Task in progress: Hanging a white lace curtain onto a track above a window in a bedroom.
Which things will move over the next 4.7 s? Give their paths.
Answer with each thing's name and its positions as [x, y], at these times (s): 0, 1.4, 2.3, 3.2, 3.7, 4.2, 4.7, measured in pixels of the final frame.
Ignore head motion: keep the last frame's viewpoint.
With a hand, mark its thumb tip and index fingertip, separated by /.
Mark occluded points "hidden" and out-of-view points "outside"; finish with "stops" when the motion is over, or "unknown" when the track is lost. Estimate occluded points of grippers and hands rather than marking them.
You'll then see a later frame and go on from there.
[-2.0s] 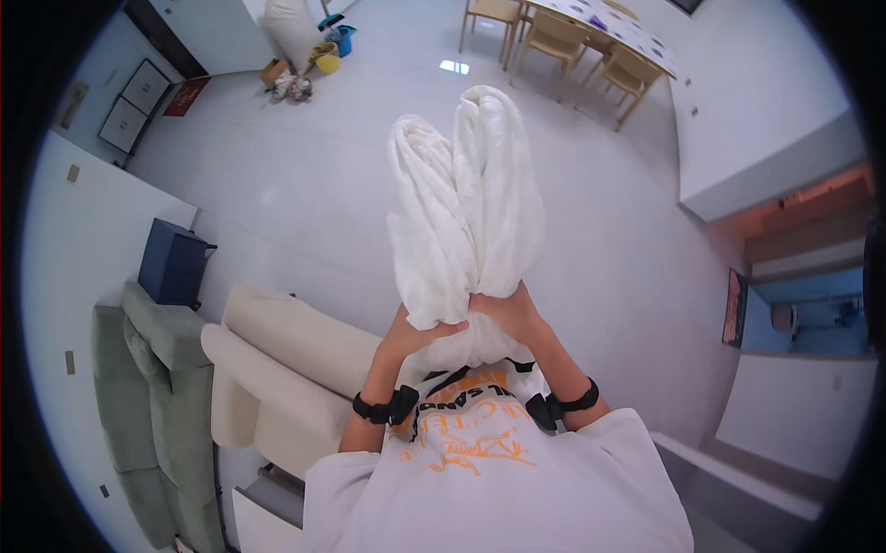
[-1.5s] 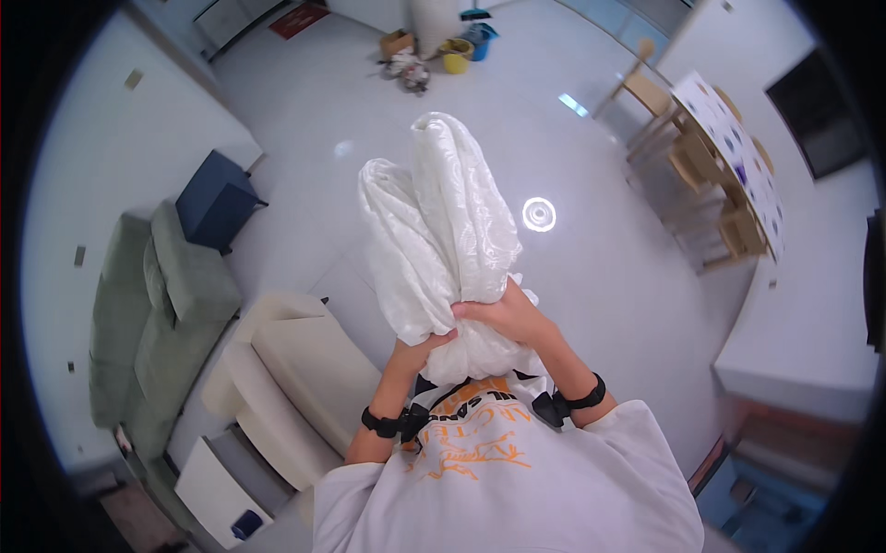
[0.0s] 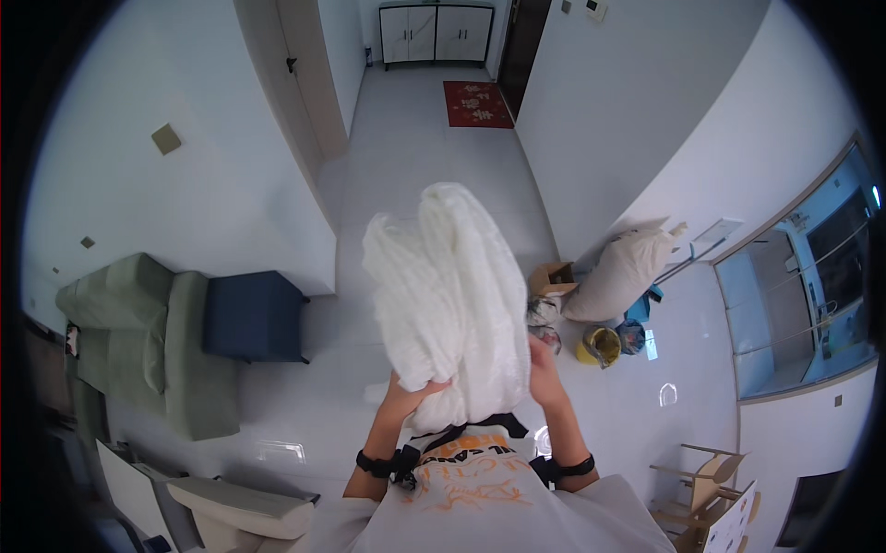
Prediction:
white lace curtain: [450, 304] [394, 68] [364, 50] [354, 48] [342, 48] [333, 57] [294, 74]
beige door with black handle: [284, 76] [284, 76] [242, 72] [219, 87] [207, 71] [207, 71] [171, 130]
left hand: [449, 379]/[434, 347] [332, 59]/[334, 66] [288, 81]/[283, 85] [258, 86]/[256, 90] [246, 42]/[251, 48] [255, 53]/[256, 55] [219, 127]/[213, 125]
right hand: [504, 355]/[500, 334] [397, 71]/[405, 77] [360, 53]/[367, 61] [350, 51]/[358, 57] [339, 54]/[350, 58] [332, 62]/[336, 67] [311, 68]/[307, 80]

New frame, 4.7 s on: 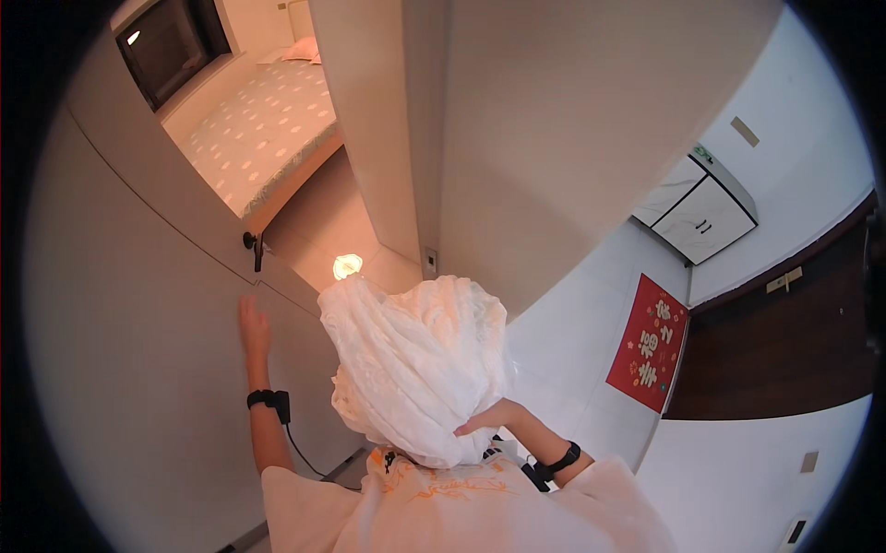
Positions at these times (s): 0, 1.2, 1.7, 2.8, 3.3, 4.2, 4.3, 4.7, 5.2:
white lace curtain: [418, 366] [308, 215] [231, 185] [122, 139] [122, 119] [115, 136] [118, 131] [122, 126] [186, 43]
beige door with black handle: [159, 332] [120, 351] [114, 366] hidden hidden hidden hidden hidden hidden
left hand: [261, 311]/[252, 294] [215, 311]/[205, 307] [216, 332]/[200, 332] [112, 167]/[112, 171] [117, 139]/[119, 144] [114, 154]/[113, 157] [115, 147]/[115, 151] [118, 141]/[118, 141] [115, 84]/[119, 65]
right hand: [453, 431]/[441, 398] [336, 240]/[334, 235] [248, 190]/[254, 204] [123, 137]/[128, 149] [114, 121]/[123, 132] [111, 134]/[118, 143] [113, 131]/[120, 139] [117, 130]/[123, 131] unknown

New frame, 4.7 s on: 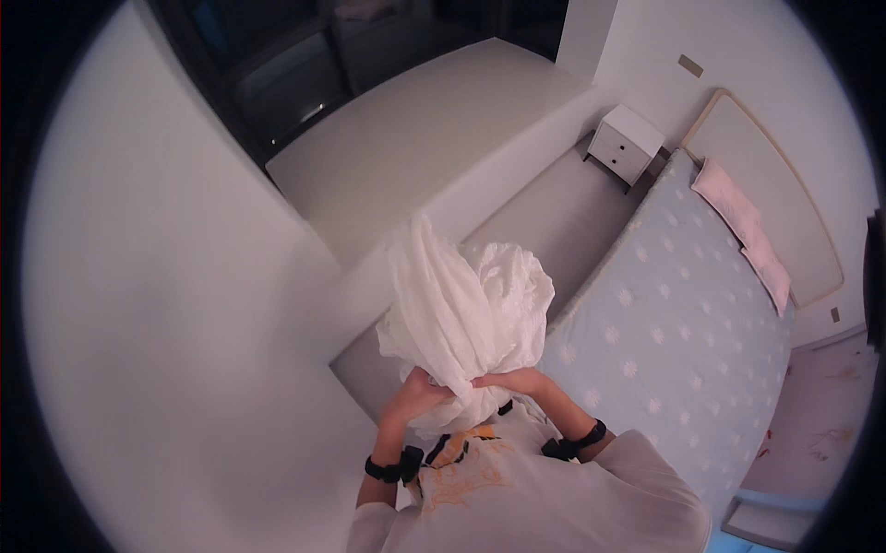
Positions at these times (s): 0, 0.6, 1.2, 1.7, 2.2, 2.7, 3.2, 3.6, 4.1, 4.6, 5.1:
white lace curtain: [464, 315] [703, 350] [521, 299] [443, 196] [466, 186] [467, 182] [467, 169] [458, 171] [406, 142] [443, 183] [446, 192]
left hand: [460, 385]/[445, 346] [593, 481]/[642, 449] [491, 411]/[476, 391] [441, 299]/[420, 296] [524, 233]/[511, 233] [417, 246]/[411, 243] [407, 209]/[393, 196] [379, 199]/[372, 201] [321, 178]/[323, 176] [333, 273]/[322, 252] [328, 284]/[317, 260]
right hand: [471, 378]/[468, 340] [293, 12]/[296, 3] [595, 379]/[594, 366] [492, 222]/[505, 203] [539, 173]/[538, 170] [487, 222]/[490, 212] [492, 208]/[488, 194] [457, 213]/[457, 185] [405, 166]/[403, 162] [424, 237]/[419, 221] [420, 254]/[420, 230]

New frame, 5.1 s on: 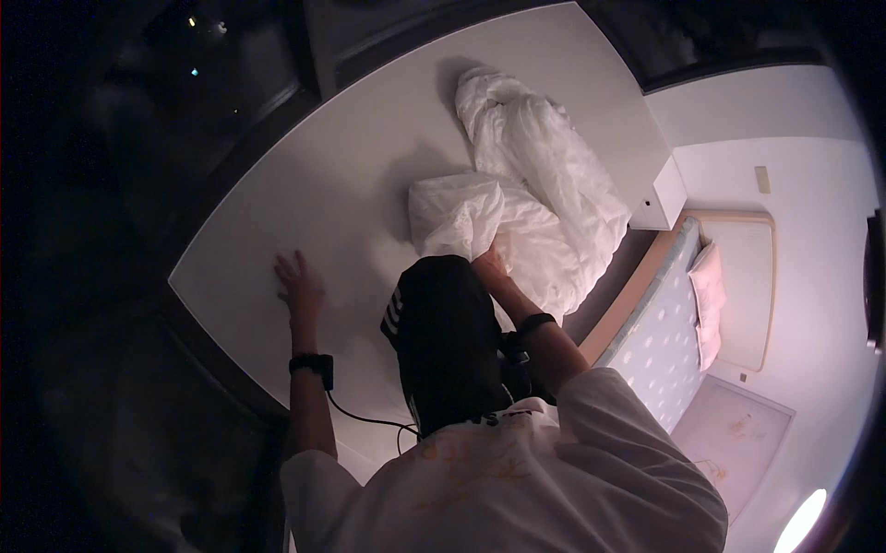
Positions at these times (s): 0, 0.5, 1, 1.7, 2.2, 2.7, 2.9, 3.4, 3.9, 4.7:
white lace curtain: [523, 200] [522, 195] [520, 194] [516, 195] [510, 195] [509, 198] [511, 193] [634, 129] [836, 201] [780, 315]
left hand: [319, 284]/[297, 246] [329, 281]/[296, 249] [332, 269]/[297, 252] [325, 264]/[297, 252] [326, 262]/[298, 251] [313, 270]/[285, 256] [316, 288]/[303, 273] [315, 360]/[322, 352] [718, 342]/[674, 312] [793, 425]/[758, 377]
right hand: [459, 262]/[464, 225] [462, 247]/[467, 224] [471, 242]/[470, 224] [472, 243]/[468, 226] [470, 238]/[468, 226] [448, 236]/[443, 221] [446, 227]/[445, 217] [587, 170]/[572, 173] unknown

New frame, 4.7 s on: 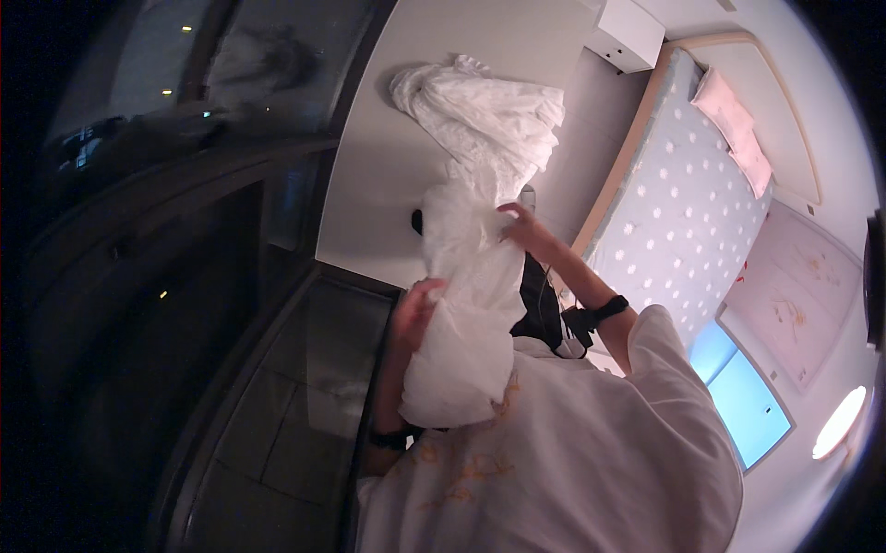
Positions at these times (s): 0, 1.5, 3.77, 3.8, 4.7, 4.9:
white lace curtain: [471, 249] [470, 220] [352, 385] [351, 387] [423, 426] [415, 453]
left hand: [435, 304]/[438, 281] [436, 282]/[445, 277] [377, 539]/[359, 531] [374, 537]/[356, 530] outside/[362, 548] outside/[363, 547]
right hand: [501, 229]/[496, 209] [494, 337]/[474, 324] [517, 61]/[513, 67] [527, 63]/[521, 68] [427, 351]/[415, 339] [413, 393]/[395, 402]

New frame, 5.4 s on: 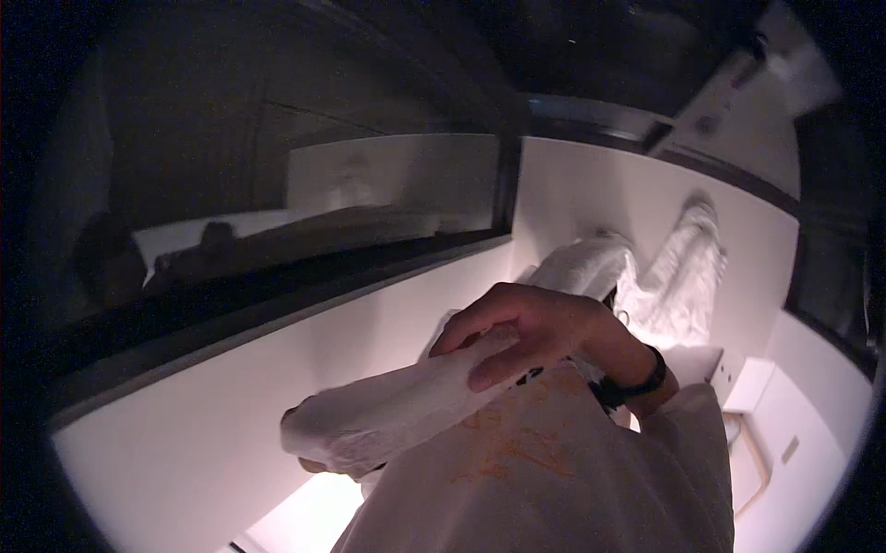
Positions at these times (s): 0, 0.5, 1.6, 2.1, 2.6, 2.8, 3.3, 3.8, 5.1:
white lace curtain: [457, 380] [445, 312] hidden [484, 351] [444, 257] [418, 248] [321, 243] [395, 289] [429, 187]
left hand: [383, 442]/[390, 416] [387, 441]/[393, 412] [505, 494]/[494, 456] [447, 418]/[461, 397] [434, 321]/[383, 246] [392, 310]/[369, 280] [249, 354]/[225, 337] [189, 313]/[172, 304] [217, 355]/[188, 318]
right hand: [476, 388]/[436, 362] [628, 55]/[527, 55] [424, 225]/[400, 204] [486, 343]/[438, 312] [472, 229]/[419, 221] [376, 160]/[364, 153] [195, 44]/[189, 37] [361, 261]/[274, 249] [161, 137]/[166, 138]

